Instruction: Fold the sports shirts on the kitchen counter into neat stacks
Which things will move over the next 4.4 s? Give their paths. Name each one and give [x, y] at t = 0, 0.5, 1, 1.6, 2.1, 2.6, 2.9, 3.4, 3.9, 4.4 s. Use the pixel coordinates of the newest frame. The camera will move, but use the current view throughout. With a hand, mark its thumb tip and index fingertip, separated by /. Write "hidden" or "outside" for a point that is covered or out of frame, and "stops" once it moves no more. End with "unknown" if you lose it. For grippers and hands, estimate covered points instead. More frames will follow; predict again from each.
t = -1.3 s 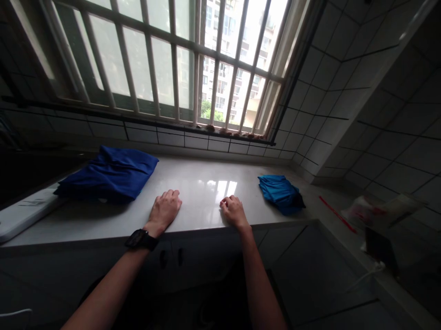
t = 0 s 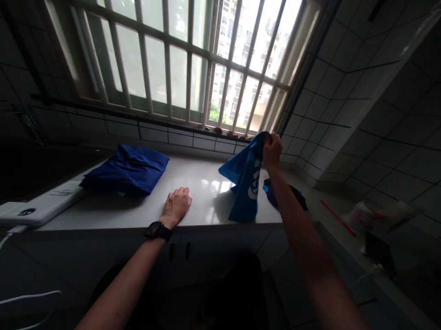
turquoise sports shirt with white print: [247, 179] [214, 201] [213, 191] [210, 192] [213, 198] [217, 198] [213, 197] [216, 203] [219, 213] [217, 215]
left hand: [187, 196]/[187, 195] [192, 197]/[189, 196] [187, 196]/[186, 193] [175, 193]/[179, 189] [194, 200]/[198, 195] [195, 197]/[199, 189] [178, 193]/[182, 191] [191, 195]/[186, 189] [186, 196]/[188, 190] [187, 196]/[186, 193]
right hand: [264, 135]/[259, 140] [215, 202]/[207, 192] [221, 202]/[214, 203] [216, 204]/[212, 210] [222, 198]/[218, 197] [229, 198]/[225, 189] [231, 202]/[228, 192] [229, 207]/[230, 204] [230, 193]/[225, 193] [226, 197]/[225, 191]

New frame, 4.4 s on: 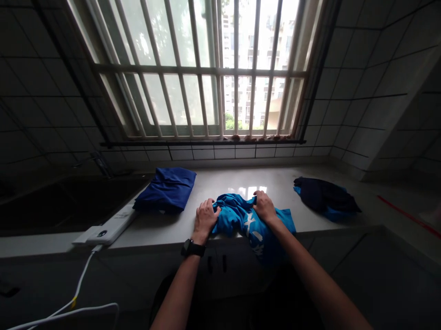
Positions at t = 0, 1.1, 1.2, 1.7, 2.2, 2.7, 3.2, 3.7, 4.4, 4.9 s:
turquoise sports shirt with white print: [248, 223] [237, 232] [236, 234] [241, 242] [247, 242] [242, 221] [243, 227] [240, 226] [235, 240] [242, 215]
left hand: [216, 207]/[215, 204] [209, 226]/[207, 226] [207, 227]/[203, 228] [230, 230]/[226, 222] [229, 215]/[226, 218] [199, 180]/[201, 179] [204, 169]/[201, 174] [209, 183]/[204, 188] [228, 178]/[221, 179] [208, 163]/[202, 168]
right hand: [255, 203]/[252, 197] [248, 199]/[249, 200] [248, 200]/[248, 201] [251, 205]/[246, 202] [256, 201]/[255, 198] [275, 175]/[269, 171] [277, 180]/[273, 177] [268, 175]/[264, 172] [234, 215]/[228, 202] [270, 174]/[261, 173]

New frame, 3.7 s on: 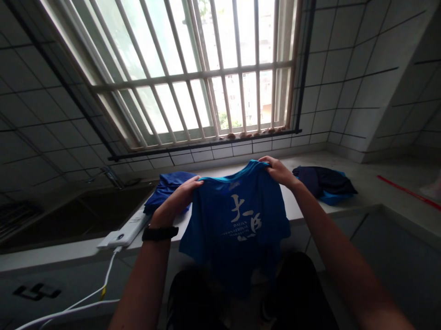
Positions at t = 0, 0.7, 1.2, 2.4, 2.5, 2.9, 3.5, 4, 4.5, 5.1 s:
turquoise sports shirt with white print: [238, 218] [234, 230] [238, 208] [229, 226] [230, 227] [230, 220] [236, 218] stops
left hand: [204, 182]/[201, 187] [222, 175]/[215, 177] [200, 164]/[196, 170] [199, 184]/[199, 179] [200, 186]/[196, 181] [196, 184]/[194, 183] [226, 199]/[226, 194] stops
right hand: [261, 168]/[257, 166] [231, 209]/[225, 198] [261, 167]/[254, 168] [235, 208]/[230, 199] [233, 204]/[228, 196] [247, 192]/[248, 187] [255, 190]/[255, 182] [290, 191]/[287, 186] [291, 187]/[290, 182] [289, 179]/[291, 178]

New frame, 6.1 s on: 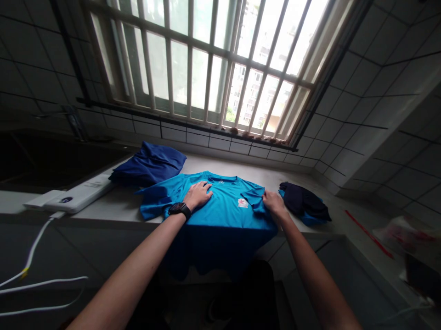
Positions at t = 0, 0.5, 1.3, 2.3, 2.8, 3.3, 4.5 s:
left hand: [210, 191]/[211, 185] [210, 191]/[212, 186] [145, 194]/[137, 190] [191, 192]/[187, 185] [194, 187]/[191, 187] [195, 178]/[193, 176] [192, 180]/[197, 177]
right hand: [263, 196]/[263, 198] [254, 195]/[252, 190] [253, 195]/[251, 191] [253, 195]/[251, 191] [254, 193]/[252, 187] [255, 189]/[253, 183] [247, 183]/[245, 183]

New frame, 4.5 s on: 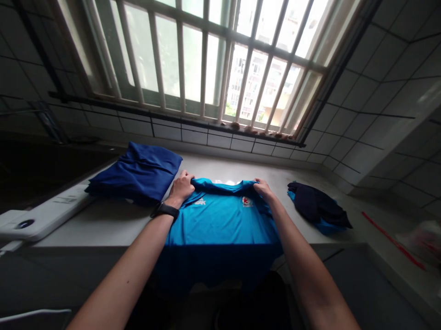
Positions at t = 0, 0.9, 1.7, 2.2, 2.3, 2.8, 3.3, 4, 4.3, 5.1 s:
turquoise sports shirt with white print: [219, 225] [220, 226] [221, 229] [220, 222] [219, 220] [224, 222] [225, 212] [231, 216] [229, 219] [224, 216]
left hand: [189, 185]/[195, 181] [187, 185]/[191, 183] [187, 198]/[193, 196] unknown
right hand: [252, 186]/[250, 186] [256, 200]/[249, 199] [261, 210]/[255, 209] [253, 187]/[247, 186] [252, 186]/[246, 183] [267, 231]/[260, 230] [260, 199]/[256, 197] [283, 245]/[275, 241] [286, 228]/[275, 222] [259, 210]/[261, 200]

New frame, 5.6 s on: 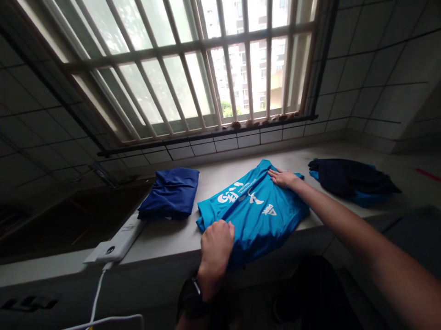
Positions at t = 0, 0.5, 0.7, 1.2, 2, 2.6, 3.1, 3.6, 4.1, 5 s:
turquoise sports shirt with white print: [251, 211] [252, 211] [258, 209] [264, 204] [260, 213] [252, 202] [250, 203] [248, 203] [252, 203] [243, 210]
left hand: [225, 222]/[220, 230] [215, 224]/[215, 223] [233, 231]/[232, 238] [236, 245]/[250, 229] [219, 198]/[216, 199] [227, 199]/[227, 193] [224, 198]/[225, 194] [217, 196]/[213, 187] [224, 200]/[222, 192] [228, 255]/[232, 227]
right hand: [272, 179]/[266, 174] [259, 182]/[262, 176] [254, 180]/[253, 174] [284, 237]/[276, 224] [299, 198]/[284, 190] [267, 216]/[265, 213] [271, 178]/[265, 171] [255, 191]/[252, 180] [236, 188]/[240, 181] [257, 245]/[244, 230]

